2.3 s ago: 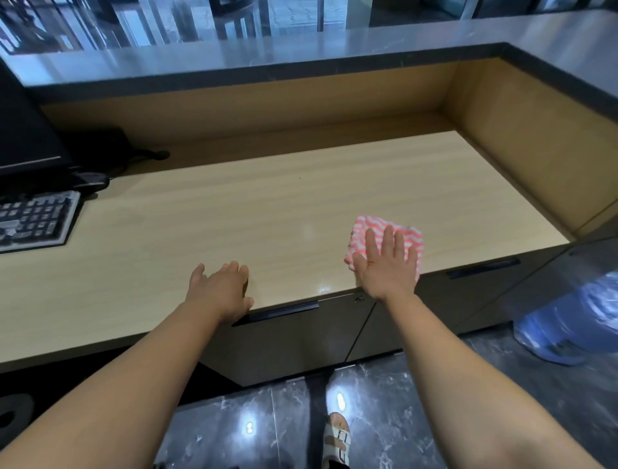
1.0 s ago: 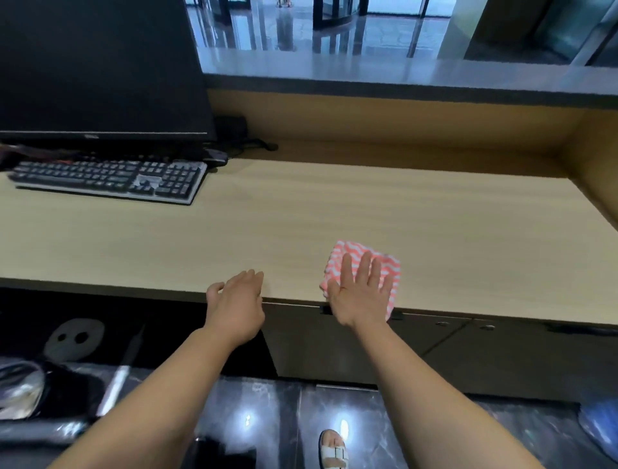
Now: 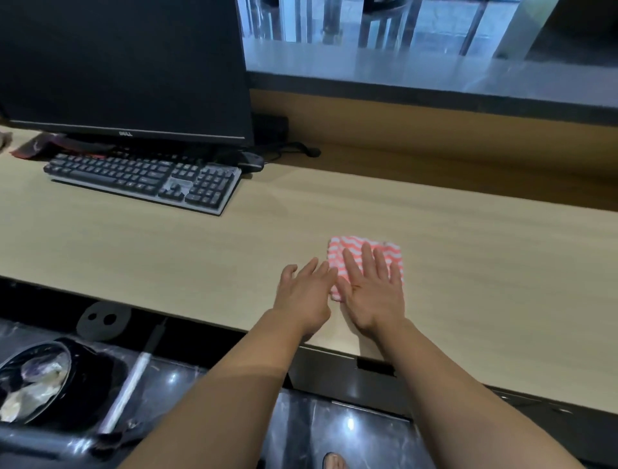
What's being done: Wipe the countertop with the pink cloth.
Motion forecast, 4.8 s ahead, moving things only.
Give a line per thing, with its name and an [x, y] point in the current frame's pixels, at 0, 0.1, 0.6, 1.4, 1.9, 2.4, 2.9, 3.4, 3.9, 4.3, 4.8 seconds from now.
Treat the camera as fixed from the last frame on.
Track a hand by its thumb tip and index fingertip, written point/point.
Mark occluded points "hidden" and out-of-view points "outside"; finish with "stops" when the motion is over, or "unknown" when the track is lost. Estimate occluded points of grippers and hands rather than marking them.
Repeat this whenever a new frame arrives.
pink and white striped cloth: [365, 269] [383, 261] [263, 253] [352, 211] [298, 182] [312, 189] [306, 170] [310, 196] [359, 165] [333, 188] [383, 206]
left hand: [316, 288]/[335, 259] [309, 281]/[326, 251] [236, 273]/[247, 258] [253, 245]/[267, 225] [256, 215]/[272, 204] [272, 216]/[272, 200] [285, 223]/[271, 194] [292, 237]/[273, 203] [293, 240]/[272, 204] [294, 237]/[273, 210] [307, 245]/[301, 227]
right hand: [341, 274]/[348, 246] [359, 265]/[368, 239] [237, 268]/[241, 238] [328, 213]/[337, 192] [282, 189]/[282, 169] [293, 194]/[293, 174] [289, 175]/[290, 159] [294, 203]/[293, 185] [339, 170]/[342, 177] [318, 196]/[316, 175] [361, 205]/[369, 185]

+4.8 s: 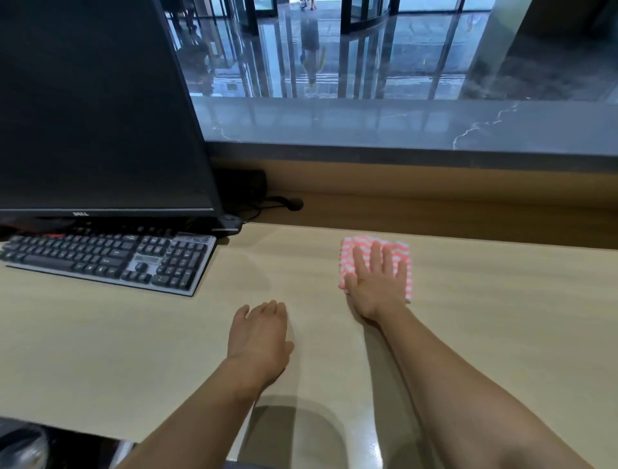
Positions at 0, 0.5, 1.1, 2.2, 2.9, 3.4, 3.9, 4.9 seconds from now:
pink and white striped cloth: [376, 268] [352, 311] [377, 342] [301, 409] [491, 460] outside outside [473, 98]
left hand: [292, 330]/[283, 305] [311, 367]/[298, 342] [305, 384]/[298, 366] [258, 462]/[273, 440] outside outside outside/[566, 455] [432, 159]/[422, 114]
right hand: [351, 270]/[358, 244] [330, 325]/[329, 289] [351, 354]/[352, 309] [266, 442]/[274, 383] outside/[465, 434] outside outside [503, 129]/[470, 100]

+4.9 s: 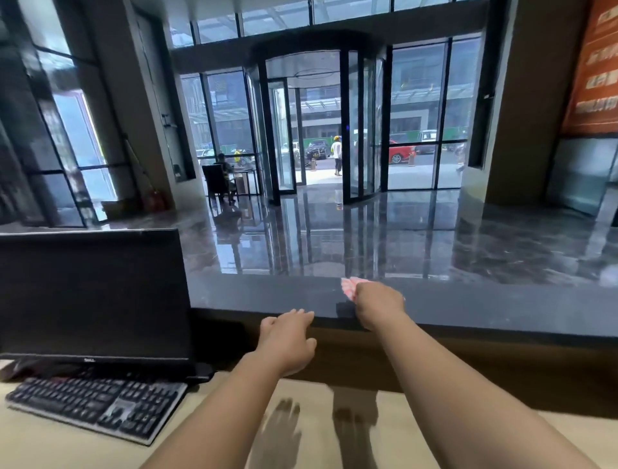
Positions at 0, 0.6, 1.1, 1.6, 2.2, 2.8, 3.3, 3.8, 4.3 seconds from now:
pink and white striped cloth: [353, 288] [342, 295] [419, 285] [326, 282] [240, 280] [313, 288] [233, 296] [263, 296] [344, 302]
left hand: [315, 331]/[313, 301] [299, 310]/[301, 298] [295, 314]/[302, 306] [254, 312]/[258, 287] [223, 322]/[240, 296] [232, 329]/[235, 299] [197, 338]/[209, 307] [252, 335]/[259, 311] [346, 351]/[344, 310]
right hand: [372, 308]/[355, 288] [320, 298]/[326, 279] [397, 282]/[407, 271] [306, 283]/[313, 269] [220, 286]/[224, 272] [293, 289]/[301, 276] [209, 306]/[217, 286] [258, 316]/[247, 291] [337, 320]/[326, 294]

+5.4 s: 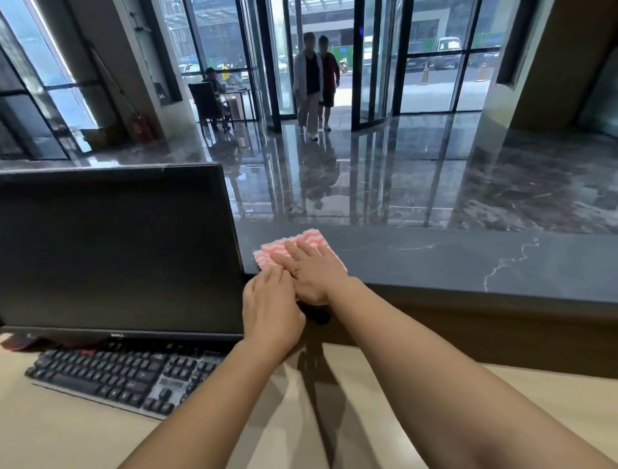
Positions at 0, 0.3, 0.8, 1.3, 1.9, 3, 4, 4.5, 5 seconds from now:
pink and white striped cloth: [298, 254] [351, 243] [558, 238] [553, 251] outside [510, 280] outside outside outside
left hand: [290, 293]/[293, 275] [337, 285]/[351, 266] [471, 291]/[476, 267] [503, 300]/[509, 294] [536, 314]/[542, 307] [503, 339]/[499, 288] outside outside outside
right hand: [282, 281]/[273, 249] [337, 255]/[327, 236] [536, 239]/[530, 221] [525, 255]/[520, 230] [598, 273]/[582, 248] [505, 307]/[478, 263] outside outside outside

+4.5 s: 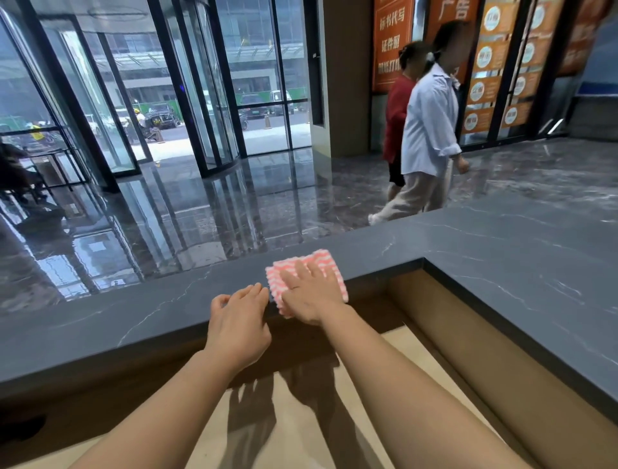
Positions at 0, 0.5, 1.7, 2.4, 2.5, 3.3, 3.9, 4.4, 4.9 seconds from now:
pink and white striped cloth: [305, 279] [373, 241] [339, 241] [371, 241] [363, 245] [427, 287] [494, 278] [430, 241] [450, 214]
left hand: [262, 311]/[271, 286] [257, 302]/[271, 276] [253, 302]/[269, 285] [250, 306]/[267, 287] [251, 306]/[268, 287] [322, 326]/[337, 285] [430, 299]/[432, 270] [459, 261]/[453, 257] [480, 261]/[450, 253]
right hand: [286, 289]/[283, 266] [354, 243]/[360, 229] [316, 246]/[325, 230] [357, 240]/[358, 230] [350, 245]/[350, 239] [436, 285]/[427, 293] [493, 290]/[478, 293] [423, 250]/[405, 234] [443, 216]/[432, 207]

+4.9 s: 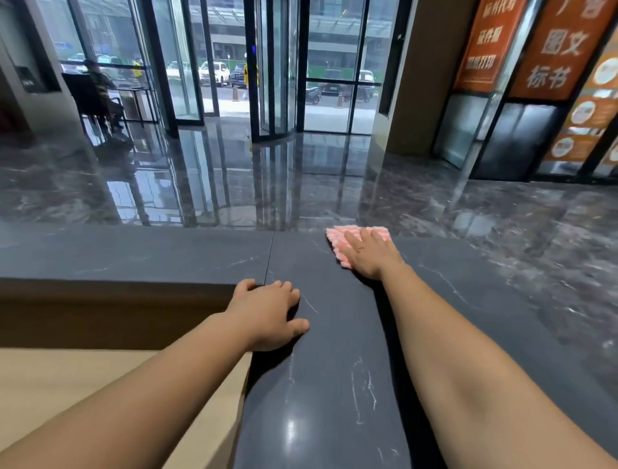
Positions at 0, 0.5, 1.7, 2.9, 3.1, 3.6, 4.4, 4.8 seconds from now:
pink and white striped cloth: [359, 245] [445, 256] [401, 274] [505, 330] [430, 348] [439, 345] [451, 439] [531, 428]
left hand: [310, 315]/[298, 292] [311, 316]/[299, 289] [305, 317]/[293, 298] outside/[324, 397] outside/[330, 424] outside/[329, 460] outside/[333, 460] outside/[327, 424]
right hand: [343, 245]/[347, 230] [419, 253]/[429, 240] [378, 276]/[386, 252] [485, 334]/[487, 307] [410, 362]/[411, 326] [414, 346]/[420, 312] [417, 439]/[415, 380] [511, 430]/[505, 379]

